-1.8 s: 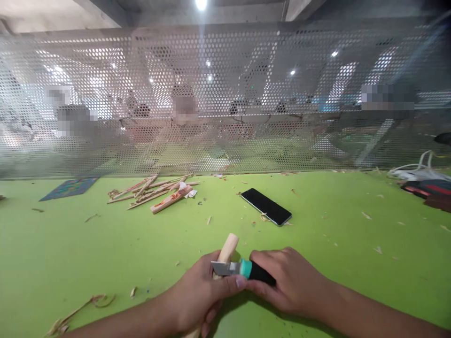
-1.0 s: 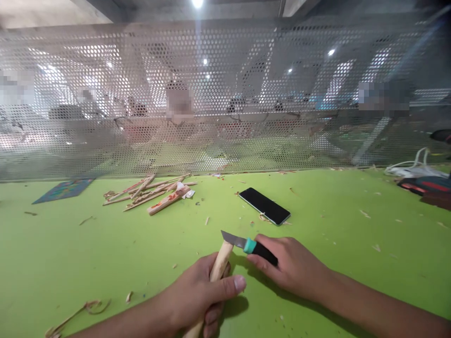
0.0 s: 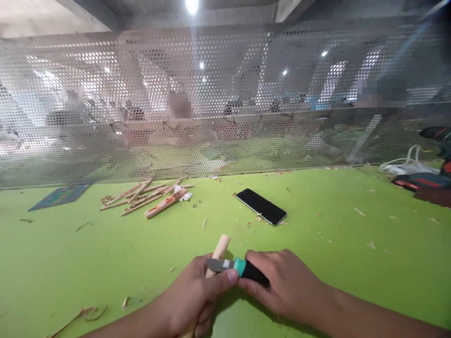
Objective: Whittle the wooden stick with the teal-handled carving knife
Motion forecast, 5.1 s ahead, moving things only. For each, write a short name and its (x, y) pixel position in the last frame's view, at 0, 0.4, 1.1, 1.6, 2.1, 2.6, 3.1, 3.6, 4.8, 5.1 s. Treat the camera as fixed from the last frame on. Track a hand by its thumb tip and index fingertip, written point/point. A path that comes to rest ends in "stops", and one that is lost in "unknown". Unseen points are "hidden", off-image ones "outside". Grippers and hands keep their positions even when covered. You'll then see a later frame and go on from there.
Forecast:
pale wooden stick: (209, 278) (209, 278) (213, 280) (212, 281) (214, 279) (218, 284) (221, 292) (218, 284) (211, 282) (214, 284)
teal and black carving knife: (240, 267) (249, 235) (243, 267) (251, 232) (244, 265) (254, 231) (250, 235) (249, 260) (245, 267) (244, 268)
left hand: (242, 270)/(226, 284) (236, 263)/(223, 278) (246, 280)/(226, 303) (241, 270)/(228, 284) (244, 270)/(231, 292) (241, 275)/(236, 286) (247, 293)/(229, 298) (242, 289)/(231, 303) (242, 276)/(236, 281) (242, 271)/(232, 287)
right hand: (236, 277)/(253, 276) (247, 244)/(258, 251) (238, 284)/(256, 280) (247, 241)/(258, 247) (243, 268)/(258, 270) (247, 239)/(258, 248) (246, 243)/(260, 252) (245, 276)/(262, 272) (242, 284)/(261, 276) (239, 285)/(259, 280)

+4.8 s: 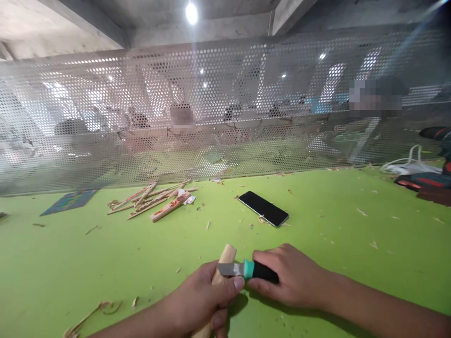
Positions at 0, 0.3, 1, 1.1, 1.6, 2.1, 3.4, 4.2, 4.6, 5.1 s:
teal and black carving knife: (249, 269) (248, 271) (246, 271) (246, 272) (251, 236) (253, 248) (253, 264) (250, 241) (249, 244) (249, 246)
left hand: (246, 278)/(240, 284) (246, 272)/(236, 290) (250, 277)/(237, 288) (249, 274)/(233, 286) (243, 264)/(232, 282) (246, 272)/(236, 286) (249, 281)/(237, 290) (237, 254)/(231, 292) (227, 251)/(234, 289) (226, 248)/(228, 280)
right hand: (246, 287)/(265, 279) (243, 287)/(263, 283) (243, 288)/(264, 284) (241, 290)/(263, 286) (251, 244)/(262, 253) (248, 263)/(266, 267) (248, 274)/(271, 283) (248, 247)/(264, 255) (248, 251)/(262, 254) (248, 253)/(262, 256)

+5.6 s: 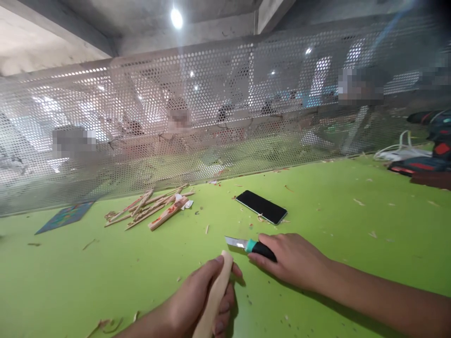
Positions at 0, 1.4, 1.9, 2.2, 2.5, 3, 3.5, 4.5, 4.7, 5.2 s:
pale wooden stick: (215, 298) (216, 303) (219, 305) (206, 303) (218, 274) (213, 261) (219, 262) (219, 254) (223, 255) (222, 260)
teal and black carving knife: (251, 246) (252, 247) (250, 245) (249, 243) (249, 243) (248, 245) (249, 245) (256, 227) (252, 243) (250, 250)
left hand: (221, 253)/(240, 282) (220, 249)/(229, 280) (227, 252)/(232, 274) (192, 240)/(213, 240) (220, 264)/(234, 259) (233, 256)/(224, 263) (227, 253)/(222, 279) (228, 252)/(226, 277) (234, 257)/(232, 275) (235, 258)/(235, 279)
right hand: (250, 253)/(264, 253) (251, 254)/(265, 255) (250, 252)/(263, 253) (250, 251)/(262, 251) (251, 250)/(262, 250) (251, 252)/(262, 250) (251, 251)/(263, 251) (255, 235)/(258, 241) (250, 252)/(261, 257) (247, 262)/(260, 257)

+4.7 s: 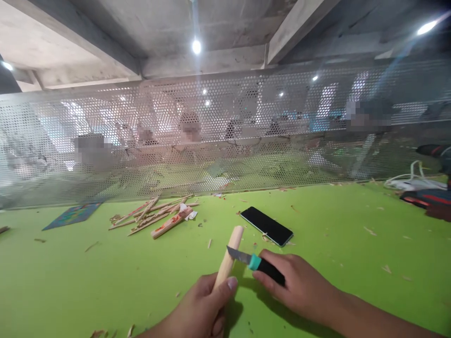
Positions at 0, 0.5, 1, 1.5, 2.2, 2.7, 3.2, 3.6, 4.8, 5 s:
pale wooden stick: (224, 273) (223, 278) (224, 278) (224, 279) (226, 286) (227, 289) (227, 285) (225, 282) (237, 292) (240, 294)
teal and black carving knife: (255, 263) (253, 271) (258, 248) (256, 244) (256, 277) (283, 210) (256, 272) (263, 237) (271, 222) (268, 225)
left hand: (236, 276)/(232, 297) (238, 277)/(235, 302) (239, 278)/(235, 304) (246, 282)/(238, 310) (245, 290)/(241, 319) (247, 291)/(231, 319) (246, 295)/(238, 309) (253, 306)/(238, 320) unknown
right hand: (253, 273)/(265, 281) (249, 284)/(263, 280) (257, 259)/(262, 264) (258, 243)/(271, 254) (254, 293)/(266, 282) (278, 218)/(284, 230) (253, 282)/(270, 280) (267, 241)/(282, 253) (263, 231)/(272, 247) (257, 240)/(267, 255)

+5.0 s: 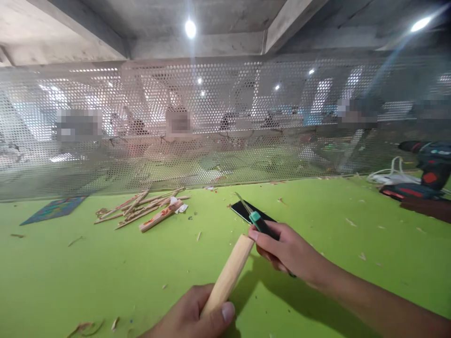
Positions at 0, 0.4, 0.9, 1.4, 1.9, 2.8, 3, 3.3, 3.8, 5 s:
pale wooden stick: (225, 284) outside (193, 333) (200, 325) (207, 319) (209, 302) stops
teal and black carving knife: (255, 218) (234, 257) (243, 253) (243, 257) (243, 273) (242, 282) (243, 276) (243, 290) (243, 294) (242, 296)
left hand: (236, 308)/(224, 330) (235, 292)/(233, 323) (215, 265)/(223, 298) (218, 270)/(230, 301) (236, 288)/(232, 298) (232, 279)/(229, 303) (235, 286)/(231, 298) (237, 287)/(229, 305) (238, 288)/(226, 307) (241, 298)/(227, 312)
right hand: (244, 233)/(253, 247) (228, 283)/(234, 290) (234, 268)/(249, 279) (239, 270)/(250, 284) (239, 290)/(254, 297) (239, 298)/(257, 303) (239, 290)/(259, 301) (242, 305)/(265, 309) (240, 306)/(264, 311) (240, 314)/(265, 315)

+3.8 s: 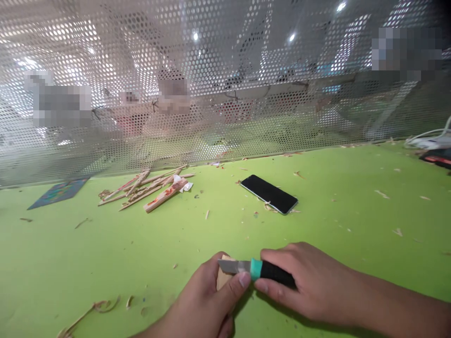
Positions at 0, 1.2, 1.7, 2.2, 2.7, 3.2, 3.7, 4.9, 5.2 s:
pale wooden stick: (222, 283) (220, 281) (218, 280) (222, 279) (225, 290) (219, 306) (222, 312) (224, 311) (226, 313)
teal and black carving knife: (256, 269) (256, 271) (254, 270) (255, 249) (255, 254) (254, 255) (254, 258) stops
left hand: (253, 268)/(239, 282) (256, 278)/(240, 286) (257, 276)/(238, 284) (256, 267)/(236, 288) (251, 283)/(239, 303) (249, 289)/(237, 294) (245, 275)/(242, 311) (232, 260)/(245, 324) (234, 265)/(244, 326)
right hand: (254, 282)/(278, 284) (255, 289)/(280, 287) (252, 284)/(268, 281) (254, 256)/(269, 264) (253, 265)/(270, 269) (251, 266)/(269, 269) (253, 271)/(269, 271) (255, 272)/(268, 271) (256, 273)/(268, 272)

